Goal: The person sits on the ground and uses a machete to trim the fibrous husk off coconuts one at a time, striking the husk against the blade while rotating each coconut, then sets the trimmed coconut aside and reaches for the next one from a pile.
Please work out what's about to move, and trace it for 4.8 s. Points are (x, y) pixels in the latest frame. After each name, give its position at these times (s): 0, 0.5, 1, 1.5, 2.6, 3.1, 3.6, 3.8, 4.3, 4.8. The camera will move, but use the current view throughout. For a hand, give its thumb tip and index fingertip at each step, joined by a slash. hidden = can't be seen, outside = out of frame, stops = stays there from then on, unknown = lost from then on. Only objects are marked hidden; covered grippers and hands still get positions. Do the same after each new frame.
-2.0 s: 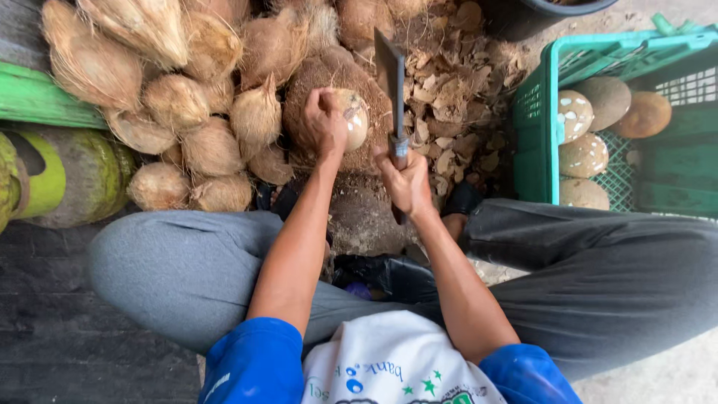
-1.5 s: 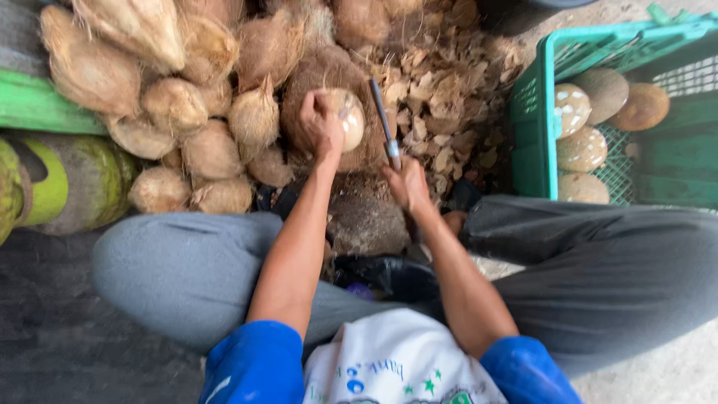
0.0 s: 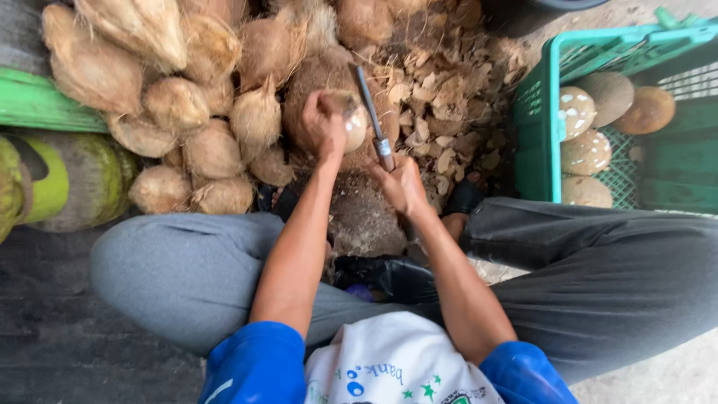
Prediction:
pale round coconut with white chipped spots: (342, 121) (342, 124) (329, 127) (329, 129) (336, 124) (340, 126) (335, 128) (338, 127) stops
machete with wooden handle: (380, 138) (382, 137) (380, 134) (371, 150) (383, 142) (382, 150) (416, 127) (388, 135) (380, 146) (391, 148)
left hand: (326, 94)/(331, 97) (329, 95)/(330, 98) (311, 96)/(317, 99) (316, 98)/(311, 108) (324, 94)/(313, 100) (332, 100)/(312, 100) (345, 101)/(320, 104) (321, 91)/(323, 107) (324, 92)/(333, 99) (321, 83)/(315, 95)
right hand: (368, 159)/(377, 176) (371, 157)/(381, 171) (367, 160)/(378, 175) (358, 171)/(367, 184) (372, 162)/(382, 167) (372, 170)/(376, 175) (399, 148)/(405, 159) (379, 158)/(385, 167) (373, 169)/(377, 170) (379, 164)/(383, 175)

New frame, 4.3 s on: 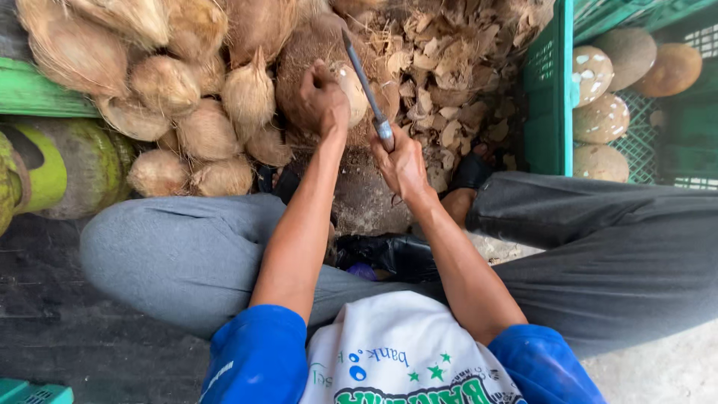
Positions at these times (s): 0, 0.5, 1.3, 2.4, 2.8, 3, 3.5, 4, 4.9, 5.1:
machete with wooden handle: (380, 120) (393, 121) (383, 122) (407, 101) (396, 107) (401, 99) (385, 116) (379, 115) (396, 104) (377, 117)
left hand: (319, 64)/(330, 71) (316, 53)/(310, 68) (312, 64)/(320, 84) (314, 58)/(321, 78) (325, 55)/(324, 73) (327, 57)/(325, 74) (322, 60)/(323, 80) (323, 61)/(322, 78) (329, 67)/(317, 69) (329, 63)/(321, 71)
right hand: (374, 145)/(379, 146) (380, 139)/(384, 150) (375, 137)/(380, 148) (389, 124)/(395, 140) (383, 128)/(390, 143) (379, 123)/(383, 139) (372, 133)/(381, 148) (370, 137)/(380, 153) (378, 129)/(388, 144) (369, 139)/(376, 150)

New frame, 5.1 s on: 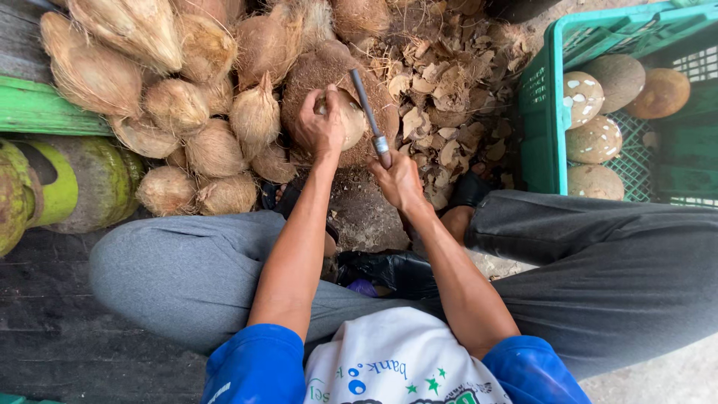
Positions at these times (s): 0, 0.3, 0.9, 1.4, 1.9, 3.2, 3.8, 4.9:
machete with wooden handle: (378, 137) (383, 141) (386, 130) (382, 137) (383, 142) (375, 145) (378, 138) (412, 126)
left hand: (333, 86)/(325, 93) (335, 87)/(325, 92) (325, 91)/(315, 96) (332, 90)/(318, 94) (340, 93)/(320, 92) (324, 87)/(313, 90) (332, 90)/(321, 88) (353, 104)/(312, 91)
right hand: (370, 158)/(377, 168) (378, 160)/(378, 168) (378, 155)/(382, 167) (378, 158)/(381, 171) (373, 165)/(378, 171) (361, 160)/(368, 171) (365, 167)/(376, 176) (395, 148)/(401, 157)

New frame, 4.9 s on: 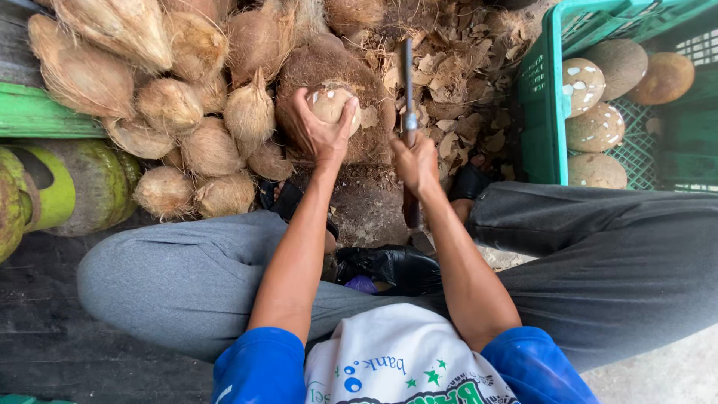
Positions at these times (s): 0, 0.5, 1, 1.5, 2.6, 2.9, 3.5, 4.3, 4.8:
machete with wooden handle: (409, 117) (382, 132) (386, 134) (380, 130) (390, 121) (378, 130) (383, 129) (397, 125) (382, 131)
left hand: (348, 96)/(306, 85) (330, 85)/(331, 95) (330, 85)/(332, 92) (336, 87)/(333, 93) (336, 89)/(336, 97) (336, 88)/(332, 90) (339, 90)/(336, 96) (329, 92)/(310, 85) (323, 82)/(318, 92)
right hand: (392, 140)/(398, 149) (374, 151)/(386, 163) (378, 155)/(383, 162) (376, 155)/(376, 159) (381, 148)/(385, 156) (376, 152)/(384, 163) (379, 158)/(381, 164) (382, 147)/(393, 160) (370, 154)/(373, 164)

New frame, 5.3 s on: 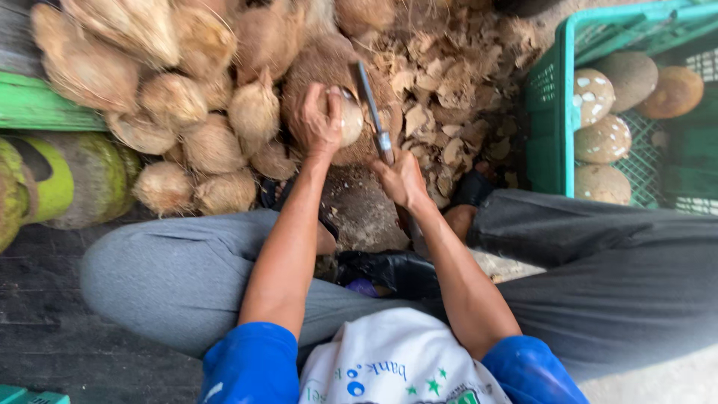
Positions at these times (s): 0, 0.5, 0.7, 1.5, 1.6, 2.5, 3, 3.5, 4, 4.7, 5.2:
machete with wooden handle: (381, 135) (385, 139) (408, 123) (379, 136) (385, 133) (386, 137) (387, 136) (401, 125) (391, 137) (408, 124) (378, 146)
left hand: (333, 84)/(326, 93) (342, 88)/(323, 90) (349, 96)/(332, 96) (339, 83)/(332, 90) (345, 83)/(334, 86) (347, 86)/(335, 81) (347, 92)/(336, 85) (347, 94)/(336, 85) (346, 96)/(336, 87) (343, 100)/(322, 80) (333, 85)/(323, 86)
right hand: (370, 156)/(381, 170) (371, 159)/(385, 172) (391, 144)/(399, 158) (379, 156)/(379, 165) (381, 159)/(378, 165) (376, 160)/(387, 172) (371, 157)/(382, 171) (376, 153)/(384, 167) (377, 159)/(386, 172) (390, 149)/(394, 158) (372, 167)/(377, 169)

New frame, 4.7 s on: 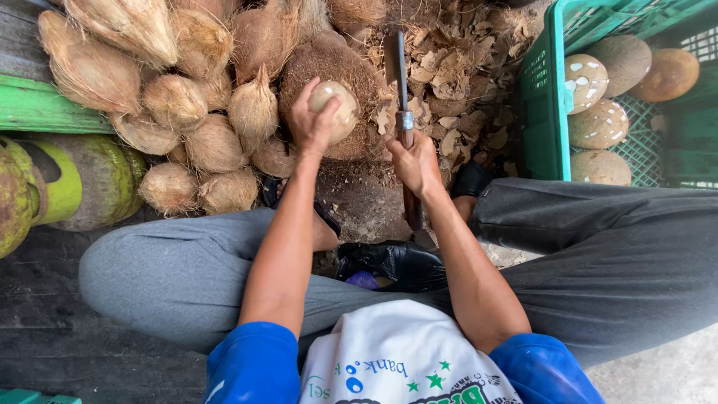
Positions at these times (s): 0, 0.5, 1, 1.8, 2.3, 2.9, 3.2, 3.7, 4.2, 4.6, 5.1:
machete with wooden handle: (404, 116) (375, 139) (393, 133) (388, 130) (399, 114) (381, 133) (395, 115) (399, 121) (393, 115) (403, 114) (392, 128)
left hand: (339, 94)/(319, 77) (329, 80)/(321, 83) (339, 87)/(322, 78) (341, 92)/(328, 78) (338, 92)/(327, 78) (339, 94)/(329, 81) (340, 96)/(330, 81) (350, 101)/(334, 85) stops
right hand: (387, 141)/(392, 150) (370, 160)/(376, 162) (387, 162)/(389, 167) (383, 156)/(388, 164) (385, 146)/(390, 157) (380, 151)/(386, 162) (382, 146)/(385, 159) (378, 149)/(385, 160) (380, 149)/(383, 159) (383, 145)/(391, 161) (378, 152)/(386, 164)

